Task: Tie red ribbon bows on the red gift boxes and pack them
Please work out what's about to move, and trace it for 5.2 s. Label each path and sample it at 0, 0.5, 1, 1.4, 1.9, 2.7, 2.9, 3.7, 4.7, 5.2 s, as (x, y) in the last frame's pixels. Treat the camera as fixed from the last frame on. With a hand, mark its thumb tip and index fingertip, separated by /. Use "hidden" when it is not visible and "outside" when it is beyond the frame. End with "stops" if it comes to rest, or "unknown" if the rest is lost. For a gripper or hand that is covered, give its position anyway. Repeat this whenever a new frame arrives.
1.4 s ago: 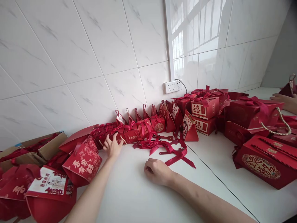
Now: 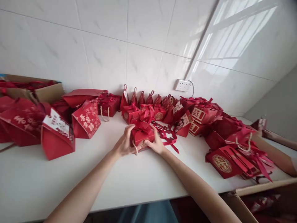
red gift box with gold rope handles: (142, 137) (145, 139) (146, 141) (147, 142) (146, 142) (142, 147) (140, 149) (143, 150) (137, 144) (139, 144)
red satin ribbon: (143, 126) (146, 128) (147, 131) (150, 132) (148, 132) (145, 134) (143, 137) (143, 138) (141, 130) (140, 134)
left hand: (140, 143)/(134, 124) (136, 134)/(134, 124) (137, 133)/(137, 130) (141, 142)/(140, 134) (145, 144)/(148, 144) (136, 131)/(136, 135) (133, 129)/(133, 134) (134, 130)/(131, 134) (110, 127)/(109, 129) (106, 126)/(105, 129)
right hand: (145, 140)/(149, 124) (153, 135)/(153, 126) (156, 133)/(156, 126) (156, 130)/(161, 137) (152, 134)/(152, 131) (157, 134)/(158, 139) (151, 141)/(157, 142) (151, 138)/(155, 144) (174, 126)/(172, 128) (177, 125)/(179, 128)

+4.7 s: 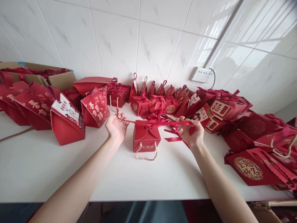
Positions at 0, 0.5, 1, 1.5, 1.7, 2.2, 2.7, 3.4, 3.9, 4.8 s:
red gift box with gold rope handles: (147, 137) (148, 137) (148, 135) (149, 134) (149, 134) (148, 134) (150, 131) (148, 136) (145, 139) (148, 136)
red satin ribbon: (151, 123) (150, 127) (150, 124) (152, 125) (151, 124) (148, 118) (157, 97) (152, 130) stops
left hand: (118, 117)/(118, 120) (115, 116)/(113, 120) (110, 112)/(110, 115) (110, 113)/(111, 115) (111, 113)/(111, 117) (126, 80)/(126, 85) (148, 65)/(153, 84) (154, 129)/(142, 121) (147, 133)/(139, 123) (145, 121)/(144, 123)
right hand: (189, 121)/(187, 122) (194, 120)/(195, 123) (201, 118)/(202, 123) (201, 119)/(203, 124) (200, 120)/(201, 127) (193, 95)/(176, 95) (196, 79)/(174, 86) (157, 123)/(153, 128) (153, 128)/(154, 129) (157, 125)/(156, 124)

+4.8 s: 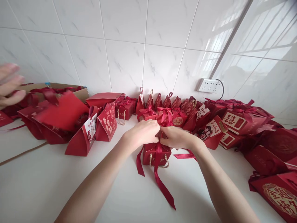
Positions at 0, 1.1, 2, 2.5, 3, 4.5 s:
red satin ribbon: (158, 147) (160, 147) (159, 142) (161, 138) (157, 129) (155, 116)
left hand: (152, 136)/(152, 138) (156, 140)/(153, 139) (155, 137)/(152, 137) (152, 133)/(151, 133) (144, 113)/(147, 116) (155, 94)/(156, 101)
right hand: (165, 140)/(164, 139) (165, 140)/(167, 141) (167, 139)/(167, 139) (168, 137)/(169, 138) (169, 138)/(171, 137) (164, 121)/(167, 131)

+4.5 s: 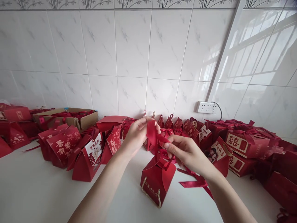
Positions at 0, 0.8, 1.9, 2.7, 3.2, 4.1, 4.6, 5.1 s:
red gift box with gold rope handles: (157, 180) (156, 180) (154, 184) (153, 177) (155, 181) (155, 183) (157, 187) (158, 188)
red satin ribbon: (156, 139) (176, 144) (171, 155) (165, 122) (165, 130) (169, 132) (175, 133) (180, 136)
left hand: (156, 121)/(156, 127) (149, 116)/(149, 124) (153, 118)/(148, 130) (155, 119)/(154, 128) (153, 116)/(151, 128) (154, 125)/(159, 117) (176, 138)/(176, 139) (180, 141)/(179, 144)
right hand: (164, 144)/(168, 153) (177, 134)/(175, 141) (184, 127)/(186, 138) (176, 128)/(175, 139) (180, 131)/(178, 140) (179, 132)/(174, 132) (177, 138)/(176, 144) (184, 138)/(183, 145)

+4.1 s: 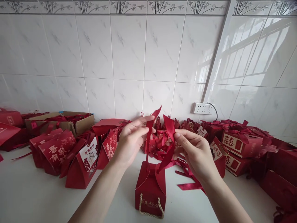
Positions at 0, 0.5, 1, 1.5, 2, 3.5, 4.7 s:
red gift box with gold rope handles: (151, 188) (152, 193) (153, 194) (152, 191) (150, 193) (151, 192) (154, 203)
red satin ribbon: (165, 135) (170, 136) (175, 139) (165, 142) (164, 154) (164, 145) (174, 153)
left hand: (149, 128)/(154, 119) (171, 141)/(171, 142) (175, 144)/(174, 147) (162, 130)/(166, 136) (168, 137)/(170, 143) (163, 130)/(166, 140) (175, 139)/(179, 147)
right hand: (174, 134)/(170, 135) (171, 141)/(172, 147) (179, 140)/(178, 148) (176, 154)/(171, 154) (164, 153)/(163, 137) (176, 145)/(168, 136) (191, 134)/(193, 148)

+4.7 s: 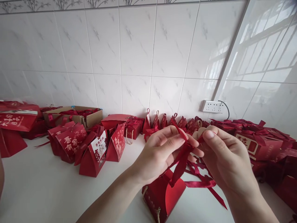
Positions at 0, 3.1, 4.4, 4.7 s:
red gift box with gold rope handles: (164, 195) outside outside outside
red satin ribbon: (185, 149) (152, 139) (165, 142) (149, 147)
left hand: (186, 134)/(190, 142) (145, 125)/(146, 132) unknown
right hand: (203, 130)/(205, 145) (167, 123)/(171, 126) (151, 126)/(164, 130) unknown

